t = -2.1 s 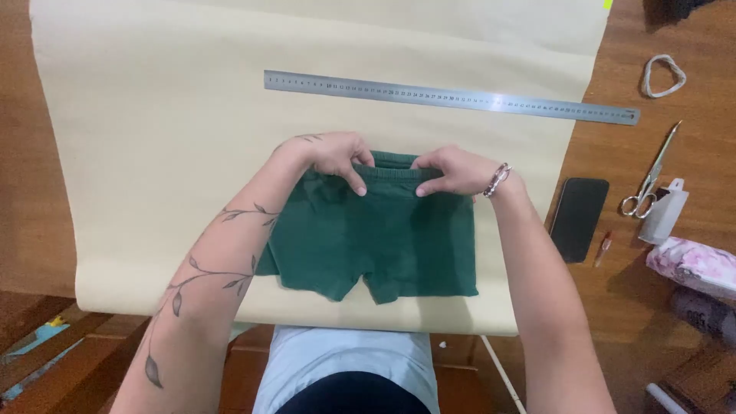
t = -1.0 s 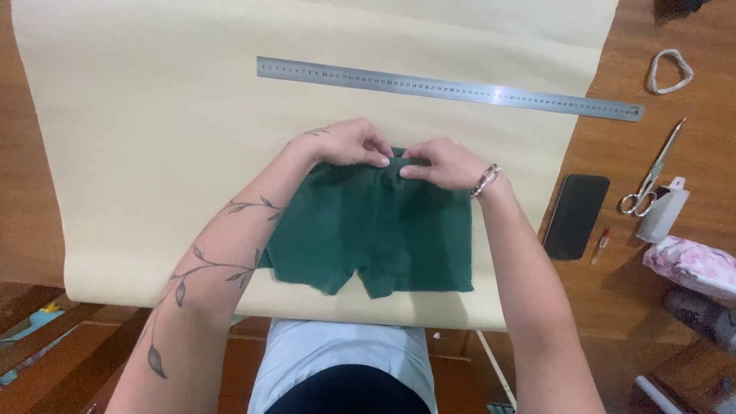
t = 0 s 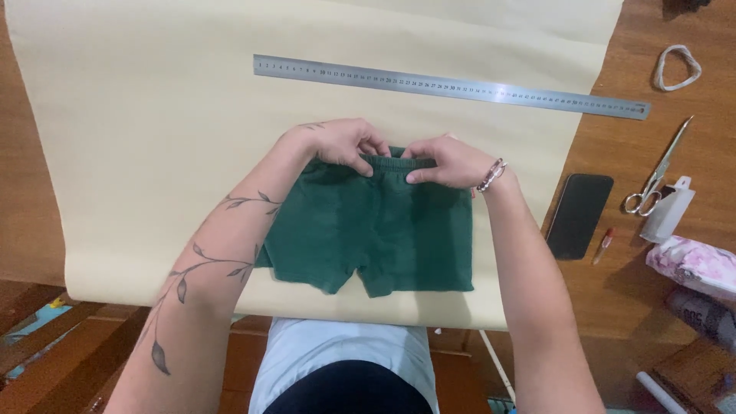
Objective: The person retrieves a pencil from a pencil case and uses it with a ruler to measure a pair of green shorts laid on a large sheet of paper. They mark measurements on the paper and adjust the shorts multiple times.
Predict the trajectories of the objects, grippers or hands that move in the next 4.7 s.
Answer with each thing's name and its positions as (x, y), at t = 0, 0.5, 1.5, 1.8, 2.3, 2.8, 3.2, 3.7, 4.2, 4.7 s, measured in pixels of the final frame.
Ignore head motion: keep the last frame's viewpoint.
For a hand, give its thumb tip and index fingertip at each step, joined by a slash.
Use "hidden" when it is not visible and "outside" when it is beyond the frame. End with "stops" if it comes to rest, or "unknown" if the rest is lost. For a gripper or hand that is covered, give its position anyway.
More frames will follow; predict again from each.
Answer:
green shorts: (370, 224) (371, 224) (365, 214) (365, 215) (325, 213) (296, 199) (285, 199) stops
left hand: (369, 177)/(390, 163) (388, 159)/(390, 162) (321, 155)/(302, 137) (318, 159)/(309, 149) (250, 161)/(236, 147) (320, 149)/(291, 108) (408, 173)/(392, 123) (405, 164)/(395, 120) (454, 292)/(463, 276) (467, 340)/(493, 301)
right hand: (406, 180)/(404, 171) (407, 169)/(400, 169) (439, 166)/(456, 147) (439, 166)/(450, 154) (418, 180)/(420, 165) (497, 152)/(495, 147) (487, 161)/(499, 147) (632, 260)/(646, 260) (598, 286)/(605, 286) (692, 276)/(717, 272)

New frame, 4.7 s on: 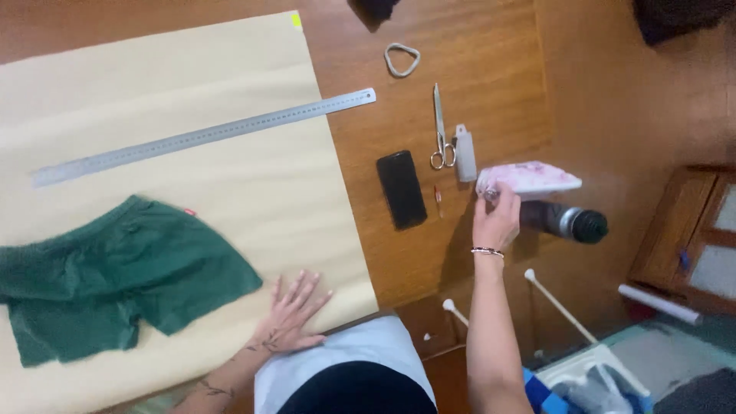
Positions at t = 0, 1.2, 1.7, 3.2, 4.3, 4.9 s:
pink and white pencil case: (526, 178) (285, 275) (296, 256) (294, 259) (288, 252) (295, 246)
bunch of colored highlighters: hidden hidden hidden (267, 277) (379, 243) (390, 246)
left hand: (328, 339)/(332, 293) (232, 312)/(229, 310) (264, 294)/(252, 277) (256, 310)/(235, 278) (281, 282)/(287, 265) (291, 247)/(293, 252)
right hand: (484, 198)/(493, 187) (335, 258)/(335, 259) (315, 268)/(313, 270) (280, 287)/(267, 262) (385, 228)/(383, 207) (397, 232)/(397, 210)

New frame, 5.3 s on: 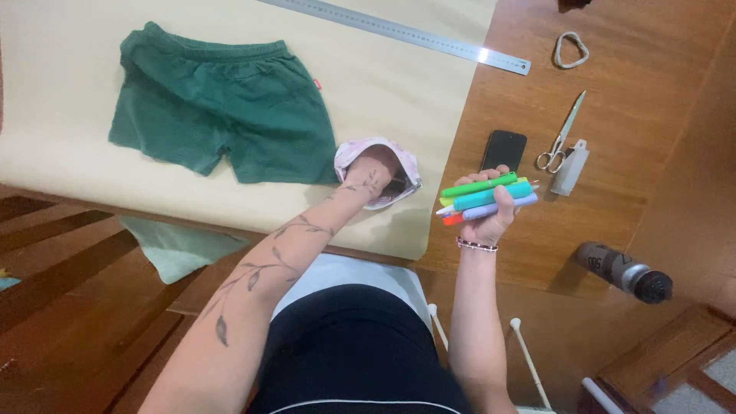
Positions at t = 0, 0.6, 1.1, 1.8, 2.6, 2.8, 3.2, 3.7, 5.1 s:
pink and white pencil case: (377, 173) (370, 174) (370, 182) (364, 181) (370, 175) (380, 182) stops
bunch of colored highlighters: (486, 197) (436, 137) (410, 126) (424, 137) stops
bunch of dark pens and pencils: hidden hidden hidden hidden (381, 197) (376, 185) (378, 169) (351, 154) (352, 143)
left hand: (388, 165)/(387, 165) (387, 167)/(388, 165) (370, 177)/(371, 176) (370, 185)/(371, 185) (367, 205)/(383, 184) (383, 200)/(388, 176) (393, 187)/(393, 166) (380, 169)/(368, 150) (387, 162)/(373, 142)
right hand: (500, 187)/(506, 171) (428, 153)/(441, 129) (400, 153)/(417, 99) (415, 196)/(405, 196) (424, 186)/(418, 184) (422, 187)/(418, 183) (431, 181)/(427, 154) (445, 159)/(444, 150) (498, 94)/(502, 84)

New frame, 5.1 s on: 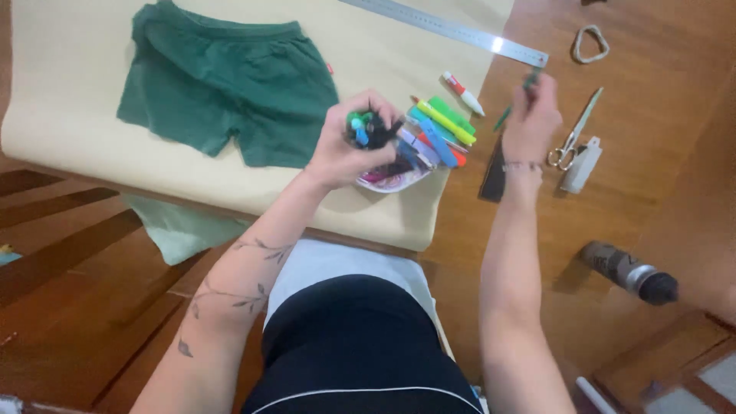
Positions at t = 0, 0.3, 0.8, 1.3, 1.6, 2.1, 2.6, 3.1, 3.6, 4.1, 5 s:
pink and white pencil case: (391, 171) (391, 171) (384, 157) (383, 158) (377, 162) (394, 153) (383, 179) (386, 163) (379, 157) (393, 165) (380, 162)
bunch of dark pens and pencils: (370, 130) (350, 113) (337, 119) (334, 124) (339, 124) (318, 118) (315, 117) (312, 123) (319, 126) (374, 153) (409, 199)
green pencil: (517, 100) (482, 80) (486, 103) stops
left hand: (405, 151)/(392, 130) (387, 128)/(371, 106) (365, 118)/(344, 102) (356, 107)/(328, 93) (362, 110)/(333, 94) (334, 101)/(300, 91) (324, 101)/(295, 92) (321, 107)/(291, 102) (330, 112)/(297, 104) (398, 157)/(383, 144) (434, 205)/(427, 195)
right hand: (519, 88)/(524, 78) (482, 90)/(492, 76) (369, 163)/(365, 161) (363, 155)/(365, 153) (380, 172)/(381, 158) (476, 137)/(470, 130) (382, 226)/(367, 214) (373, 175)/(364, 175) (417, 176)/(405, 154) (422, 184)/(421, 171) (411, 202)/(413, 158)

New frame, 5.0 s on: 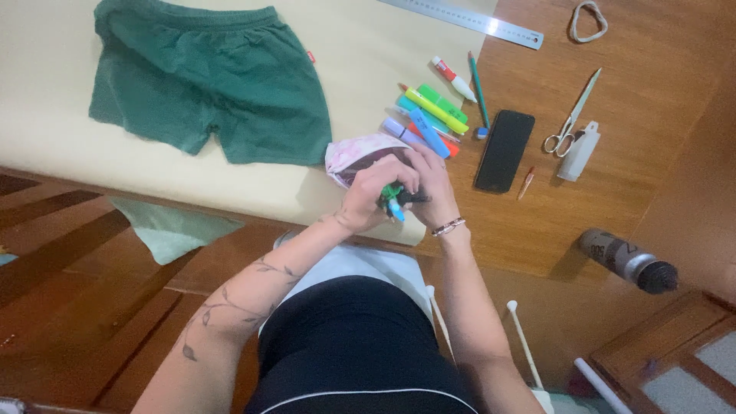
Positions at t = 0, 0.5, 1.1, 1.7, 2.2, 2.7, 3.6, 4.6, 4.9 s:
pink and white pencil case: (362, 159) (360, 155) (365, 162) (360, 151) (363, 152) (356, 152) (342, 152) (363, 145) (363, 145)
bunch of colored highlighters: (429, 120) (429, 120) (429, 120) (429, 120) (412, 111) (413, 108) (363, 147) stops
bunch of dark pens and pencils: (394, 197) (399, 185) (393, 179) (382, 167) (372, 154) hidden hidden hidden hidden
red and white correction pen: (453, 78) (453, 78) (453, 78) (453, 78) (453, 78) (453, 78) (453, 78) (453, 78) (432, 103)
left hand: (420, 202)/(412, 192) (397, 192)/(405, 171) (375, 172)/(381, 163) (379, 184)/(371, 163) (344, 163)/(356, 163) (370, 161)/(366, 161) (332, 158)/(341, 129) (313, 150)/(334, 134) (316, 148)/(331, 137)
right hand: (400, 196)/(401, 150) (399, 200)/(405, 153) (415, 182)/(409, 182) (411, 184)/(404, 184) (405, 153)/(423, 71) (417, 140)/(434, 82) (372, 147)/(360, 119) (413, 128)/(413, 110) (440, 134)/(437, 126)

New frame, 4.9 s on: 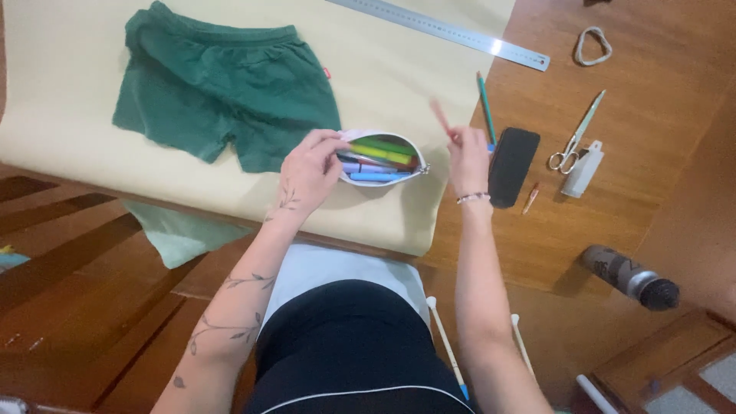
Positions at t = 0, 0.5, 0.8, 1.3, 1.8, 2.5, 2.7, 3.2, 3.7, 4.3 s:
green shorts: (228, 91) (228, 91) (228, 91) (228, 91) (228, 91) (228, 91) (228, 91) (228, 91) (229, 100) (235, 104)
pink and white pencil case: (377, 159) (387, 159) (365, 160) (367, 152) (586, 179) (677, 141) (670, 140) stops
green pencil: (486, 108) (486, 108) (486, 108) (486, 108) (486, 108) (486, 108) (486, 108) (481, 101) (493, 124) (406, 148)
left hand: (332, 161)/(347, 150) (381, 170)/(396, 163) (431, 173)/(431, 175) (397, 159)/(395, 150) (439, 178)/(433, 148) (354, 197)/(338, 174) (333, 195)/(314, 173) (314, 149)/(290, 92) (246, 81)/(235, 58) (236, 54)/(223, 26)
right hand: (450, 150)/(447, 141) (444, 171)/(428, 164) (459, 178)/(464, 160) (423, 172)/(421, 168) (696, 210)/(689, 204) (673, 176)/(679, 179) (620, 176)/(652, 169) (465, 137)/(472, 116) (485, 125)/(491, 108) (399, 151)/(398, 145)

